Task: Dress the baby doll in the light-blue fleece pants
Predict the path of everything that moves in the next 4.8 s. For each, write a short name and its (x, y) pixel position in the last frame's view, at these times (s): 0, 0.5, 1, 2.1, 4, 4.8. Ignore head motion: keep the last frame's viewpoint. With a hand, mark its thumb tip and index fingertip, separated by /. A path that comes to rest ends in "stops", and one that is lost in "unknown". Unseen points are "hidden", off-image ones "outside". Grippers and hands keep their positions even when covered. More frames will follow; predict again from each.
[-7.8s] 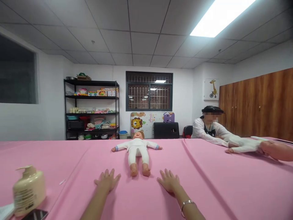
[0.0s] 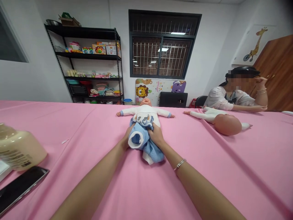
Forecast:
right hand: (149, 128)/(147, 126) (143, 129)/(143, 121) (144, 135)/(144, 128) (149, 127)/(148, 125) (144, 126)/(146, 120) (145, 124)/(144, 119)

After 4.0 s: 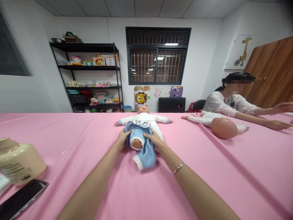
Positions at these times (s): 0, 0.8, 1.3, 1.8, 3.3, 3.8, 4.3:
light-blue fleece pants: (142, 144) (142, 145) (142, 143) (143, 143) (147, 148) (148, 139) (147, 142)
left hand: (134, 130)/(132, 128) (135, 130)/(135, 134) (139, 133)/(138, 133) (142, 133)/(137, 116) (145, 133)/(147, 131) (151, 126)/(152, 126) (151, 129)/(149, 131)
right hand: (143, 134)/(144, 128) (144, 132)/(143, 127) (149, 135)/(146, 132) (147, 127)/(143, 126) (149, 130)/(151, 124) (155, 137)/(151, 128) (157, 137)/(154, 135)

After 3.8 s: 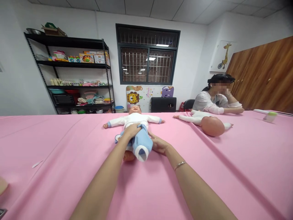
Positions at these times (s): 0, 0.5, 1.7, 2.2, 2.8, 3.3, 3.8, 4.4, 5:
light-blue fleece pants: (140, 142) (139, 145) (141, 142) (142, 141) (144, 142) (145, 141) (145, 137) (142, 138) (141, 137)
left hand: (143, 127)/(143, 127) (143, 131)/(140, 133) (140, 127)/(142, 125) (146, 129)/(145, 130) (142, 145)/(140, 145) (142, 143)/(140, 144) (143, 132)/(142, 134) (136, 129)/(136, 129) (134, 125)/(135, 126)
right hand: (146, 140)/(143, 129) (149, 139)/(145, 137) (147, 131)/(146, 132) unknown

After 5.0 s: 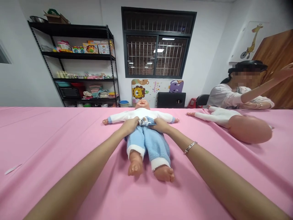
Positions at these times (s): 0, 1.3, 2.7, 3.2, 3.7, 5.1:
baby doll in white bodysuit: (144, 122) (143, 118) (142, 117) (142, 113) (142, 116) (142, 117)
light-blue fleece pants: (146, 138) (145, 132) (144, 136) (144, 130) (144, 135) (144, 137)
left hand: (138, 122)/(139, 123) (131, 121)/(134, 121) (130, 119)/(133, 117) unknown
right hand: (148, 127)/(153, 127) (156, 121)/(154, 118) (154, 119)/(153, 120) (156, 116)/(154, 117) (160, 113)/(155, 120) unknown

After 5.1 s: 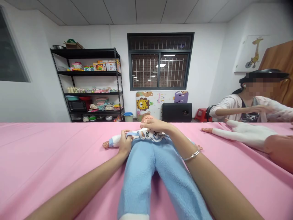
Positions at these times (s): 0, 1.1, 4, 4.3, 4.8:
baby doll in white bodysuit: (150, 137) (150, 138) (145, 140) stops
left hand: (131, 135)/(130, 132) (132, 134)/(131, 132) (134, 137)/(135, 133) (137, 137)/(138, 137) (137, 147)/(138, 145)

